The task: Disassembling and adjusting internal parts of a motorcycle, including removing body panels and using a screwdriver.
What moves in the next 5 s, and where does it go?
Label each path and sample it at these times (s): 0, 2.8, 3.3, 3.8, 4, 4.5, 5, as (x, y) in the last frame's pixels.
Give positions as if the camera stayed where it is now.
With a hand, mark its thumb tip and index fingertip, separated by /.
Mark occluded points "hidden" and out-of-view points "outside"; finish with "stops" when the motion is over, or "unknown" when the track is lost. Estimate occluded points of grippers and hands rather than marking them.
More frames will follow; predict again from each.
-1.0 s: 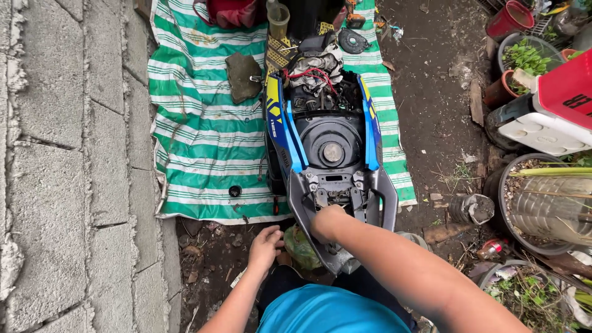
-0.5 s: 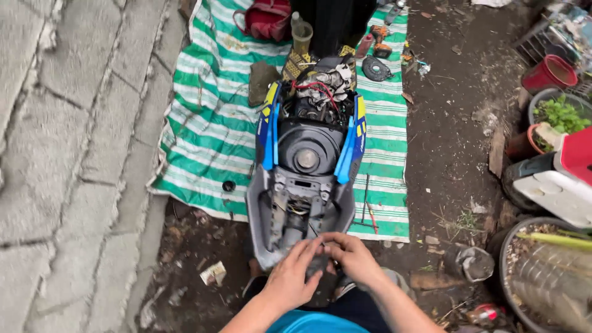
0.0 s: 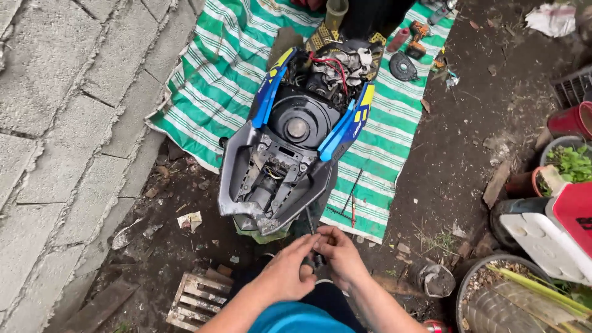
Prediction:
black plastic cover panel: (356, 45) (356, 45) (356, 45) (360, 49) (359, 52) (384, 58) (396, 81)
left hand: (315, 277)/(318, 233) (339, 136)/(332, 131) (426, 47)/(413, 50) (372, 105)/(373, 106) (393, 64)/(383, 68) (383, 65)/(378, 70) (397, 93)/(388, 99)
right hand: (317, 245)/(317, 232) (497, 129)/(487, 130) (427, 40)/(430, 41) (365, 51)/(374, 59) (364, 57)/(372, 58) (405, 48)/(405, 57) (363, 67)/(362, 66)

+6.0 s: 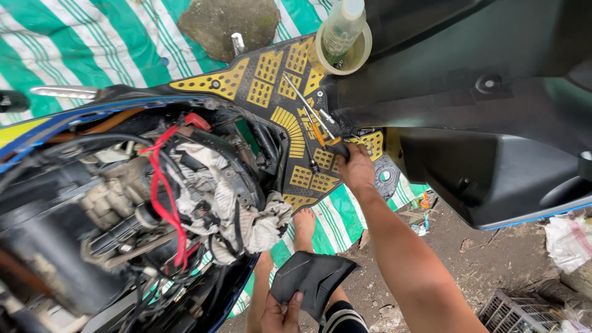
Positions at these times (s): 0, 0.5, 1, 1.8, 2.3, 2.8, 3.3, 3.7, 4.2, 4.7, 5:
black plastic cover panel: (312, 280) (274, 320) outside outside outside outside outside outside outside outside outside
left hand: (298, 292)/(285, 281) (254, 332)/(232, 312) outside outside outside outside outside outside outside outside outside
right hand: (341, 156)/(343, 145) (362, 258)/(369, 260) (243, 326)/(241, 287) outside outside outside outside outside outside outside outside

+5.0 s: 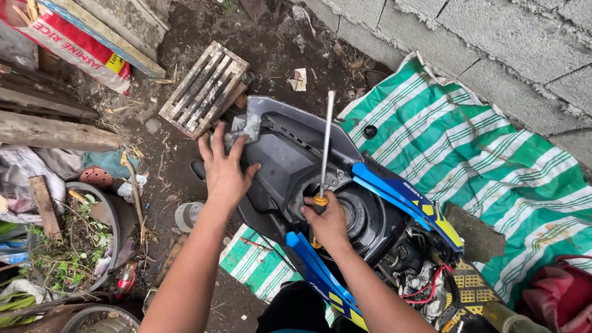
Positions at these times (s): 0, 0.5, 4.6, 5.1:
long screwdriver with black and yellow handle: (323, 180) (304, 166) hidden (458, 328)
left hand: (257, 166)/(244, 139) (254, 157)/(233, 128) unknown
right hand: (303, 208)/(311, 201) (290, 196)/(298, 187) outside (449, 327)/(452, 331)

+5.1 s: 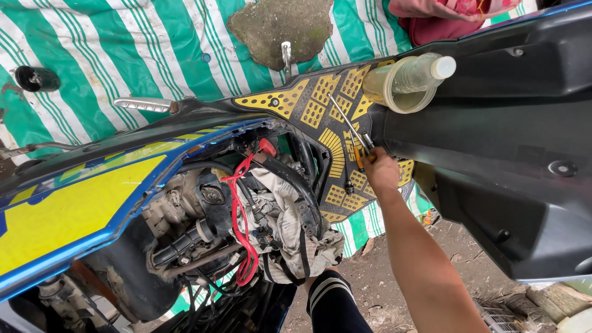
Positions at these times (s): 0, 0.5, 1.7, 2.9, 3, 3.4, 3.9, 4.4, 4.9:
long screwdriver with black and yellow handle: (370, 148) (395, 180) outside outside outside outside outside outside outside
right hand: (362, 159)/(369, 156) (382, 188)/(390, 192) outside outside outside outside outside outside outside

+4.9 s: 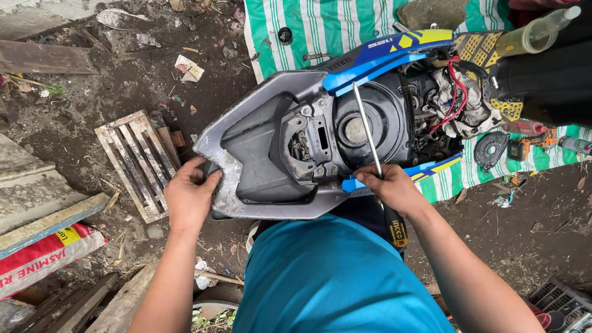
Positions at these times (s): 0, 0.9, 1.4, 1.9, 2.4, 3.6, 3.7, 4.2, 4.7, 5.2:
long screwdriver with black and yellow handle: (379, 168) (346, 141) (299, 124) (302, 131) (294, 137) (296, 125) (330, 126) (342, 138) (337, 112) (301, 108)
left hand: (221, 174)/(205, 161) (217, 173)/(203, 157) (222, 173)/(205, 153) (226, 178)/(222, 138) (220, 177)/(224, 140) (235, 160)/(227, 117) (236, 158)/(227, 119) (245, 160)/(229, 137) (243, 161)/(230, 140) (246, 160)/(230, 118)
right hand: (359, 175)/(356, 174) (328, 160)/(328, 145) (278, 150)/(292, 107) (285, 158)/(294, 115) (286, 158)/(293, 114) (285, 148)/(298, 107) (309, 147)/(317, 131) (320, 152)/(326, 147) (309, 128)/(317, 122) (269, 127)/(299, 108)

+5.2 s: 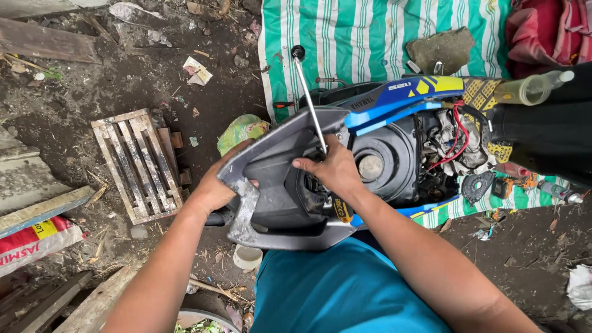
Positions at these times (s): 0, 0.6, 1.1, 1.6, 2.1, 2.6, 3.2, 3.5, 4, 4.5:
long screwdriver with black and yellow handle: (322, 143) (324, 137) (326, 140) (323, 142) (324, 140) (325, 138) (366, 160) (394, 196) (385, 203) (385, 209)
left hand: (262, 188)/(249, 143) (260, 180)/(254, 144) (264, 174)/(268, 128) (268, 170)/(268, 127) (263, 175)/(270, 129) (268, 164)/(268, 128) (242, 201)/(234, 160) (231, 191)/(234, 182) (242, 189)/(223, 173) (265, 212)/(235, 190)
right hand: (290, 160)/(319, 142) (293, 166)/(322, 152) (296, 166)/(323, 158) (297, 162)/(322, 158) (299, 164)/(325, 156) (300, 162)/(325, 155) (349, 181)/(349, 178) (387, 210)/(380, 215) (377, 219)/(368, 220) (376, 222)/(367, 221)

